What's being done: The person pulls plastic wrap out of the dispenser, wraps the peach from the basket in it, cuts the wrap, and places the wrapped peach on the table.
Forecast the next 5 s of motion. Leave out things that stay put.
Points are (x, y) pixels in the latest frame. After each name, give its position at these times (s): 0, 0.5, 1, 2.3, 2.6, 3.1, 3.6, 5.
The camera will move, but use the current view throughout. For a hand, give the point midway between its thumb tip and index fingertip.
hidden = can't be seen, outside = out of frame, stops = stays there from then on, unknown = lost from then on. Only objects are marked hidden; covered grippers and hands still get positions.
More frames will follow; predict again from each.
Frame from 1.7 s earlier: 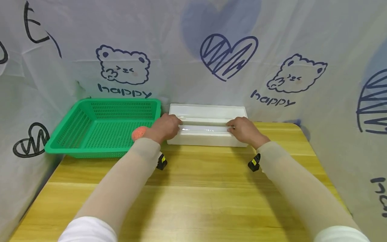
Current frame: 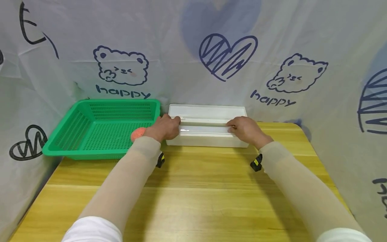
left hand: (178, 124) (178, 122) (180, 125) (187, 124) (188, 127) (183, 129) (182, 128) (186, 122)

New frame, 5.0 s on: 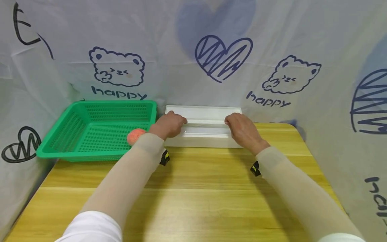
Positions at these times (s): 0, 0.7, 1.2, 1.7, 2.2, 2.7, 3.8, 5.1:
clear plastic wrap: (204, 130) (202, 129) (203, 129) (202, 128) (203, 130) (203, 131) (209, 117) (218, 102)
left hand: (182, 123) (175, 127) (178, 127) (174, 122) (173, 120) (172, 121) (173, 106) (172, 81)
right hand: (224, 122) (225, 127) (225, 128) (224, 127) (231, 134) (233, 139) (249, 107) (284, 85)

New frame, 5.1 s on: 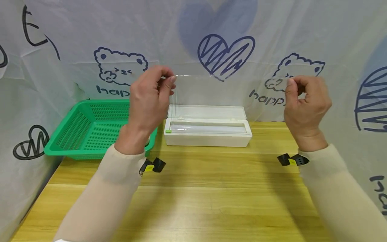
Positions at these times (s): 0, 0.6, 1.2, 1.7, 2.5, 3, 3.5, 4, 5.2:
clear plastic wrap: (220, 100) (223, 101) (216, 143) (210, 173) (211, 183) (208, 189) (208, 187) (208, 188) (206, 185)
left hand: (174, 80) (171, 82) (165, 133) (165, 191) (164, 222) (164, 235) (165, 234) (165, 237) (167, 215)
right hand: (286, 83) (304, 85) unknown

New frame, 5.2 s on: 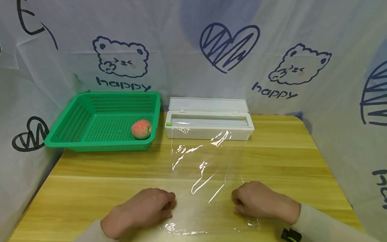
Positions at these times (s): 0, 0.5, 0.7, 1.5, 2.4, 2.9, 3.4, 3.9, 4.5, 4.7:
pink and yellow peach: (141, 129) (141, 129) (141, 129) (141, 129) (143, 129) (141, 124) (179, 144) (209, 187) (214, 203) (214, 203)
left hand: (169, 208) (166, 207) (166, 206) (141, 126) (144, 124) (143, 123) (179, 143) (207, 185) (183, 222) (184, 220)
right hand: (235, 205) (239, 209) (236, 204) (223, 185) (223, 188) (222, 186) (213, 160) (203, 181) (210, 198) (209, 196)

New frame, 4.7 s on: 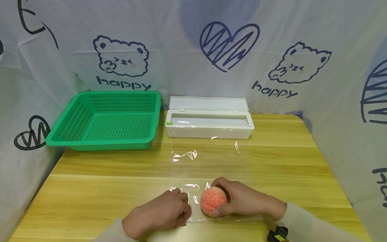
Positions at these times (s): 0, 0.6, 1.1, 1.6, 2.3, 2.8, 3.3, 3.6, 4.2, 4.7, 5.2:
clear plastic wrap: (210, 173) (208, 170) (209, 168) (209, 164) (208, 160) (209, 153) (209, 152) (210, 147) stops
pink and yellow peach: (213, 201) (213, 199) (212, 198) (212, 194) (211, 187) (211, 181) (210, 176) (212, 173) (212, 169) (209, 163) (210, 160)
left hand: (184, 218) (188, 204) (187, 201) (185, 197) (211, 181) (210, 174) (206, 164) (209, 167) (209, 166) (208, 161) (204, 157)
right hand: (209, 195) (211, 200) (209, 194) (209, 186) (207, 179) (210, 175) (207, 173) (206, 170) (207, 161) (209, 163) (209, 159)

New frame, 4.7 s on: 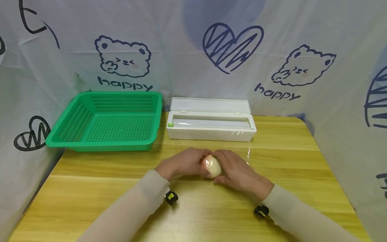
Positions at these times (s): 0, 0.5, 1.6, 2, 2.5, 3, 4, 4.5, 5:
clear plastic wrap: (212, 149) (212, 148) (213, 148) (213, 142) (212, 141) (212, 140) (202, 140) stops
pink and yellow peach: (211, 166) (211, 162) (214, 156) (213, 150) (212, 146) stops
left hand: (210, 163) (205, 160) (214, 153) (213, 147) (208, 144) (208, 142) (189, 138) (176, 134) (175, 133)
right hand: (210, 166) (211, 161) (211, 153) (213, 146) (211, 144) stops

